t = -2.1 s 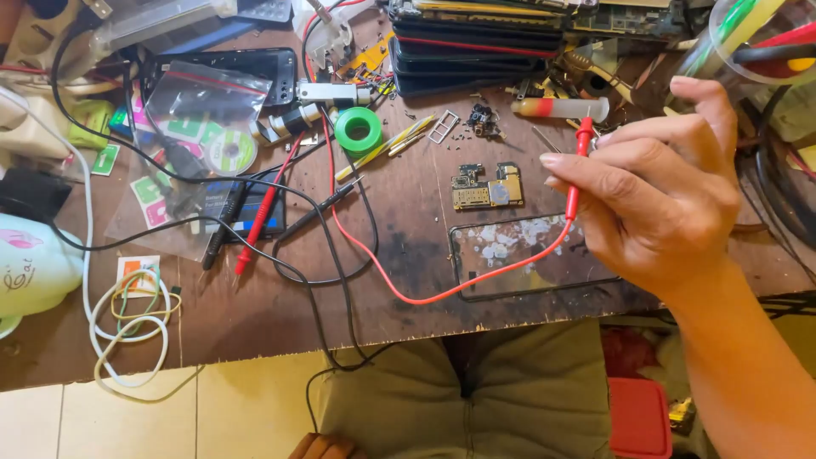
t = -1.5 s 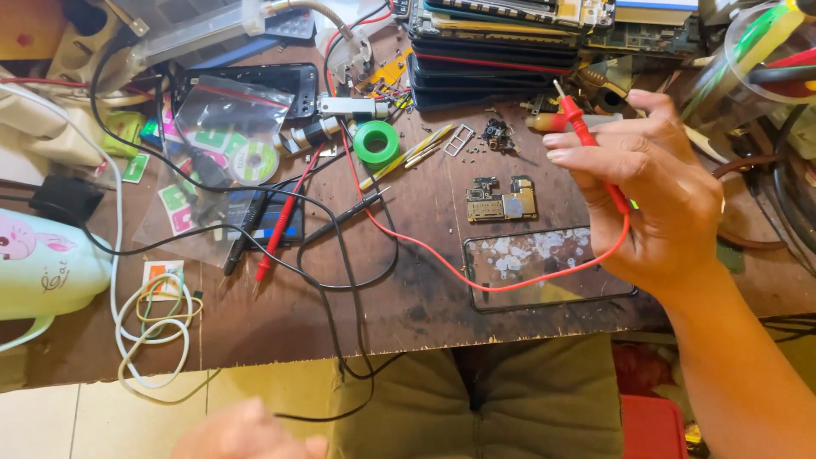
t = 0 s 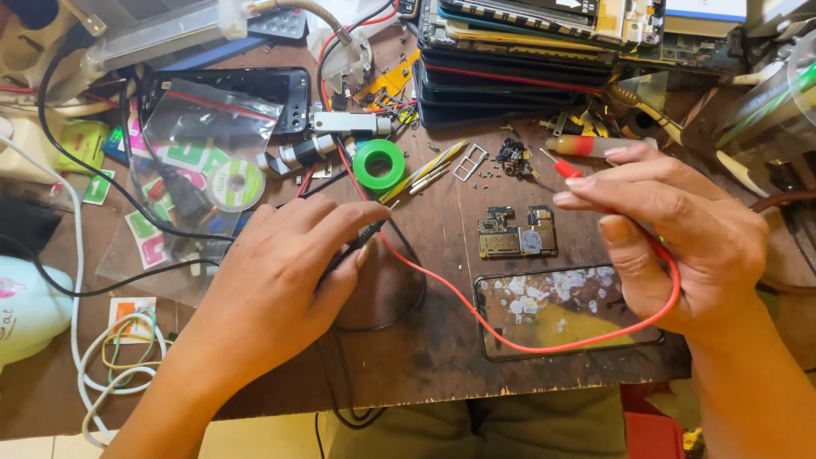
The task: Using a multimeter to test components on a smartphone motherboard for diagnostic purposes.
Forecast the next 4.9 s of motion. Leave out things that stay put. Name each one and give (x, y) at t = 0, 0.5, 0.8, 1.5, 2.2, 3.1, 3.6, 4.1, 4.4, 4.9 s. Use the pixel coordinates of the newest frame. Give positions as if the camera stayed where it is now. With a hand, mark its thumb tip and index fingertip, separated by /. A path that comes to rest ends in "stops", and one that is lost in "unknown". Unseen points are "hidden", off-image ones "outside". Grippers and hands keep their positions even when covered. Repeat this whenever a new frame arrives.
red multimeter probe: (609, 207) (589, 232) (593, 223) (574, 241) (563, 236) (559, 225) stops
black multimeter probe: (351, 246) (449, 209) (425, 193) (448, 216) stops
left hand: (358, 255)/(382, 219) (381, 225)/(476, 151) (466, 191)/(482, 167) (475, 220)/(467, 223) (466, 236)/(469, 233) stops
right hand: (611, 221)/(580, 192) (562, 239)/(547, 223) (565, 236)/(543, 216) (539, 241)/(523, 232) (527, 239)/(512, 228) (519, 226)/(508, 219) stops

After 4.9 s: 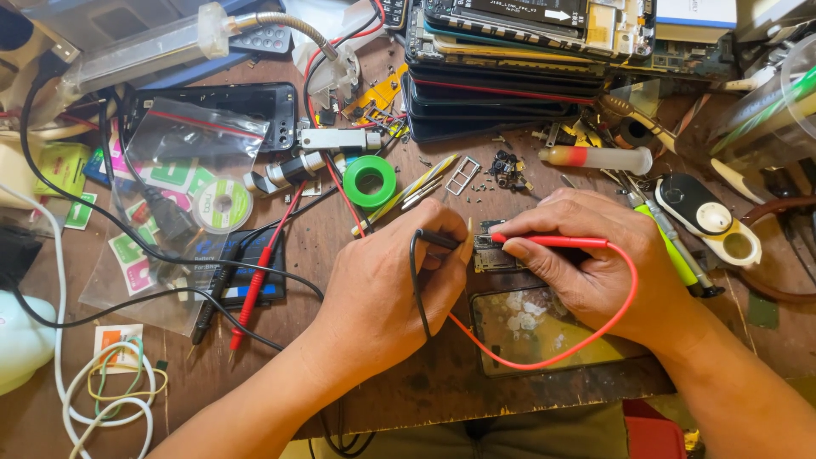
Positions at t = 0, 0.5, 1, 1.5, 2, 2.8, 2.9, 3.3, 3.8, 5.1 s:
right hand: (508, 243)/(498, 232) (510, 245)/(496, 233) (508, 245)/(498, 233) (510, 245)/(496, 233) (509, 245)/(496, 234) (508, 245)/(497, 234) (510, 245)/(496, 233) (508, 245)/(498, 233) (518, 237)/(507, 233) (524, 240)/(512, 240)

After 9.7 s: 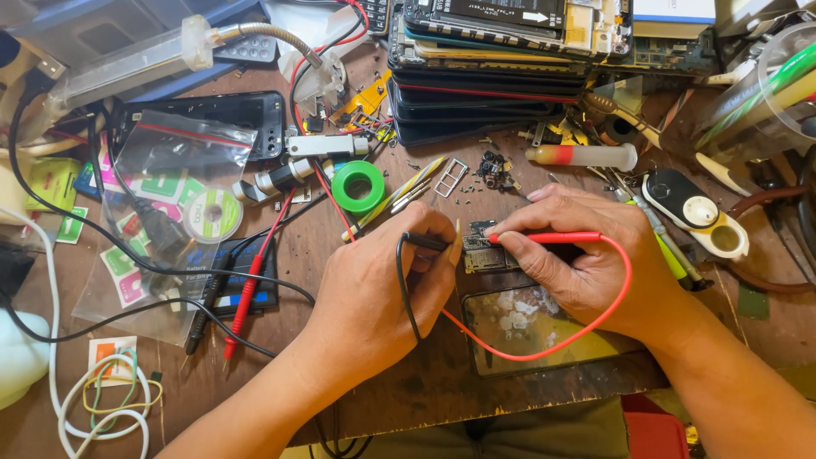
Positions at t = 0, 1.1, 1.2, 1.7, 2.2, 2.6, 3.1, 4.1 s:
right hand: (506, 238)/(498, 233) (507, 239)/(497, 234) (507, 243)/(496, 236) (496, 253)/(486, 241) stops

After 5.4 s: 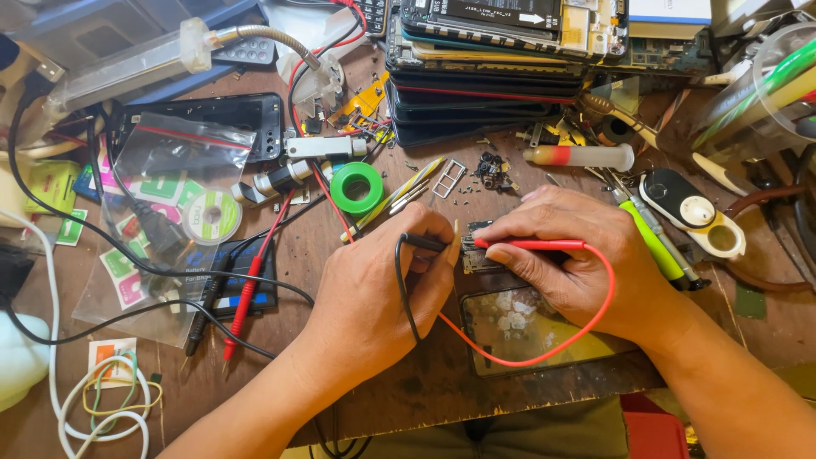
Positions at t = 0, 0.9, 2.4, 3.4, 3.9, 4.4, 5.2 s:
red multimeter probe: (529, 245) (553, 240) (543, 241) stops
right hand: (492, 252)/(481, 238) (513, 236)/(504, 234) (506, 245)/(500, 239) (504, 245)/(495, 242) (504, 243)/(496, 241) (501, 247)/(496, 241) (501, 237)/(491, 236)

